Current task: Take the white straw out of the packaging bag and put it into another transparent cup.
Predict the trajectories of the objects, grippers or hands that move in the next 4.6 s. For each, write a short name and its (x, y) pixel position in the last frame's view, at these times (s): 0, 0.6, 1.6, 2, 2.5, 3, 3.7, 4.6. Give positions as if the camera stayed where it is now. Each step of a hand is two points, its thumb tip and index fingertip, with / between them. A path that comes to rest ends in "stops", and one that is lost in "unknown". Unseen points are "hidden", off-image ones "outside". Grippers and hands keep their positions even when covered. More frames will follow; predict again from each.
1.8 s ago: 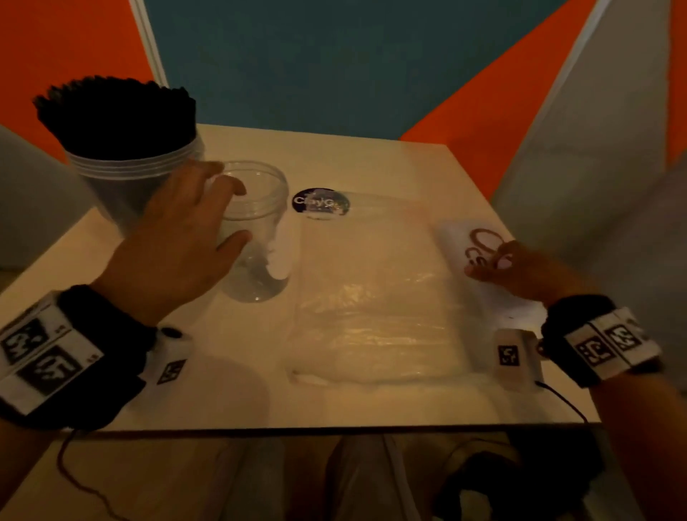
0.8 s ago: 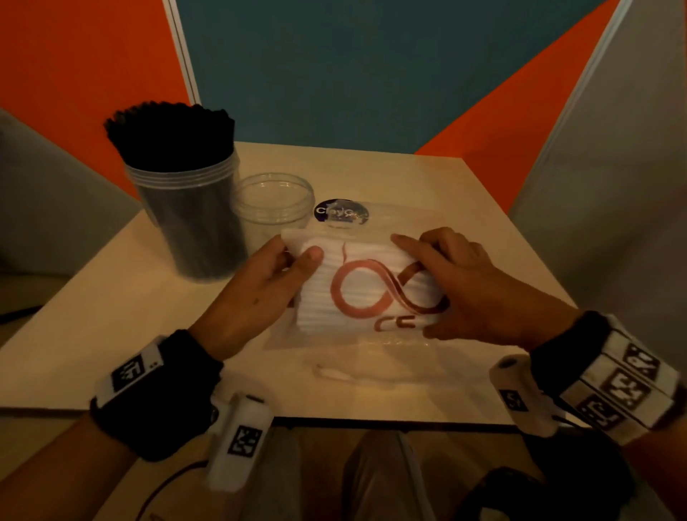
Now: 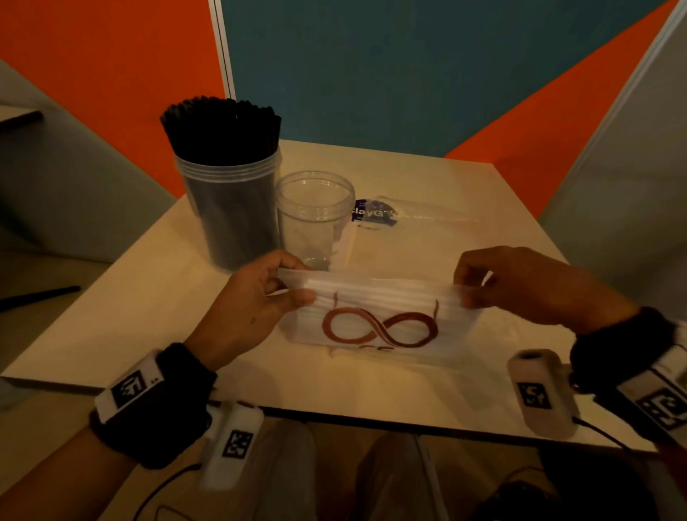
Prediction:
translucent straw bag with red logo: (378, 319) (358, 303) (387, 311) (378, 309) (371, 320) (358, 301) (384, 285) (441, 299)
left hand: (311, 294)/(306, 278) (477, 284)/(461, 274) (316, 276)/(313, 277) (321, 281)/(325, 262) (350, 294)/(351, 289) (324, 258)/(333, 258) (404, 222)/(419, 220) (371, 315)/(384, 283)
right hand: (458, 299)/(456, 293) (459, 286)/(463, 260) (483, 273)/(480, 265) (477, 267)/(464, 267) (380, 295)/(367, 279) (367, 345)/(369, 351) (390, 307)/(376, 252) (392, 317)/(389, 292)

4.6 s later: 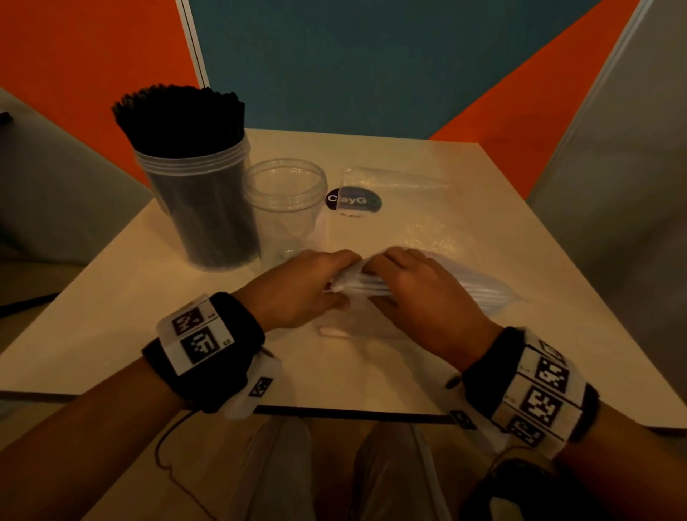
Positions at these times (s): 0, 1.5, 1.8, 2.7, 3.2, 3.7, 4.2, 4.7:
translucent straw bag with red logo: (419, 285) (405, 287) (405, 301) (373, 312) (373, 312) (373, 312) (407, 330) (442, 295)
bunch of white straws: (413, 285) (422, 138) (306, 28) (275, 196) (271, 214) stops
left hand: (351, 305)/(364, 272) (336, 303)/(340, 288) (326, 318)/(334, 288) (300, 227)/(271, 173) (300, 226)/(241, 133) (306, 230)/(243, 125) (368, 357)/(370, 325) (378, 267)/(382, 267)
right hand: (374, 306)/(369, 280) (401, 90)/(401, 93) outside (257, 169)/(268, 166) (247, 153)/(250, 124) (345, 219)/(330, 208) (389, 313)/(378, 316) (384, 303)/(358, 276)

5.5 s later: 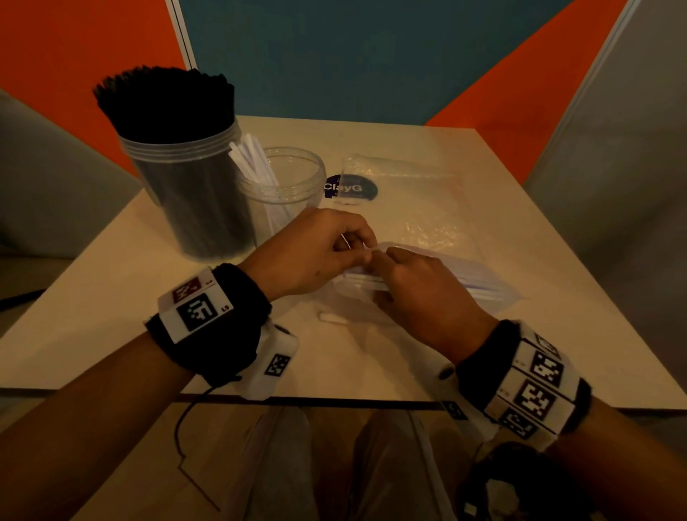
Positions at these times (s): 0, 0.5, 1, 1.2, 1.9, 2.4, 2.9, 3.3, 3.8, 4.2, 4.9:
translucent straw bag with red logo: (435, 279) (440, 280) (431, 285) (431, 284) (404, 287) (353, 290) (353, 290) (353, 290) (353, 290) (353, 290) (431, 285)
bunch of white straws: hidden (433, 280) (439, 276) (439, 278) (439, 156) (337, 29) (297, 156) (281, 214) (281, 214) hidden hidden
left hand: (373, 254)/(377, 246) (374, 288)/(375, 255) (358, 287)/(352, 272) (349, 276)/(340, 272) (332, 300)/(332, 289) (290, 223)/(290, 217) (294, 211)/(251, 117) (304, 220)/(251, 117) (305, 210)/(266, 124) (379, 328)/(379, 287) (373, 256)/(380, 253)
right hand: (371, 291)/(364, 261) (376, 290)/(367, 263) (388, 280)/(377, 267) (389, 282)/(378, 271) (410, 111)/(405, 117) outside (272, 111)/(284, 90) (261, 141)/(263, 77) (285, 133)/(286, 83) (387, 242)/(366, 249) (359, 299)/(352, 264)

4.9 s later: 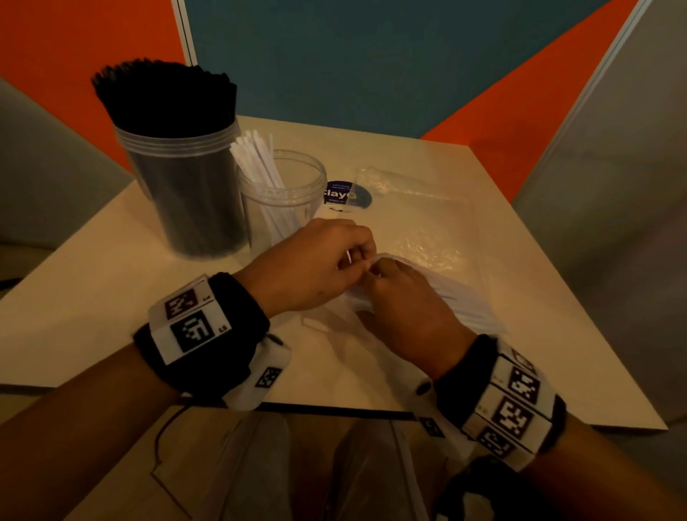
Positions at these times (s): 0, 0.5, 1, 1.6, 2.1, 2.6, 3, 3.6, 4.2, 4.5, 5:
translucent straw bag with red logo: (429, 295) (428, 294) (436, 299) (427, 295) (406, 298) (357, 296) stops
bunch of white straws: hidden hidden hidden (420, 297) (441, 229) (382, 64) (338, 99) (290, 190) hidden hidden hidden
left hand: (369, 263)/(376, 261) (370, 261)/(374, 259) (370, 273)/(375, 262) (345, 272)/(354, 266) (345, 278)/(351, 271) (314, 216)/(304, 220) (304, 205)/(272, 121) (308, 211)/(242, 106) (311, 212)/(265, 121) (308, 216)/(239, 116) (310, 229)/(228, 100)
right hand: (352, 305)/(347, 271) (351, 301)/(345, 264) (356, 297)/(353, 274) (346, 297)/(344, 280) (381, 184)/(391, 200) outside (340, 19)/(338, 43) (280, 96)/(306, 77) (246, 135)/(234, 114) (247, 146)/(254, 112) (318, 128)/(313, 104)

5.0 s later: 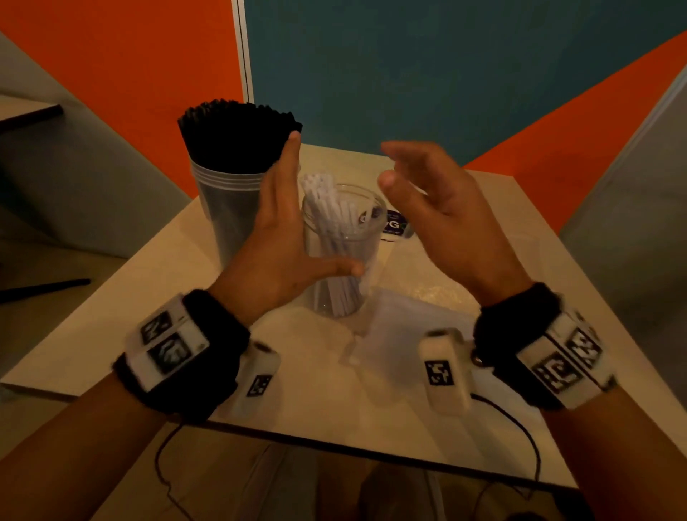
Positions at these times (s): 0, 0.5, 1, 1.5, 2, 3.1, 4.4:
translucent straw bag with red logo: (424, 338) (448, 332) (496, 345) (490, 344) (494, 348) (461, 352) (442, 369)
bunch of white straws: hidden hidden hidden hidden (472, 347) (545, 264) (424, 130)
left hand: (365, 269)/(296, 143) (413, 353)/(412, 342) (430, 308)/(428, 310) (426, 308)/(427, 306) (421, 307)/(423, 306) (399, 328)/(400, 319) (365, 214)/(337, 152)
right hand: (384, 175)/(379, 150) (446, 366)/(415, 361) (405, 350)/(397, 308) (398, 346)/(394, 308) (406, 349)/(400, 314) (513, 214)/(512, 228) (429, 52)/(431, 78)

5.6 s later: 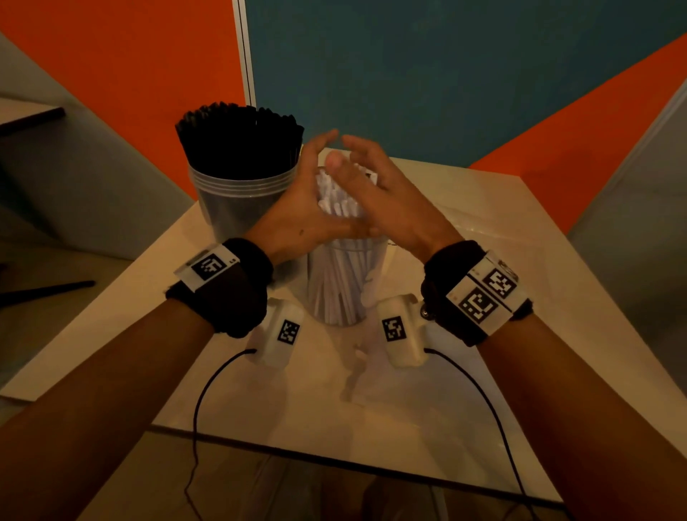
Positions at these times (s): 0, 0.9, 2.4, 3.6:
translucent straw bag with red logo: (440, 381) (440, 381) (487, 361) (449, 365)
left hand: (366, 226)/(335, 143) (428, 330)/(417, 295) (434, 333)/(437, 326) (401, 315)/(408, 317)
right hand: (330, 157)/(339, 135) (465, 264)/(436, 240) (407, 362)/(397, 321) (411, 353)/(438, 356)

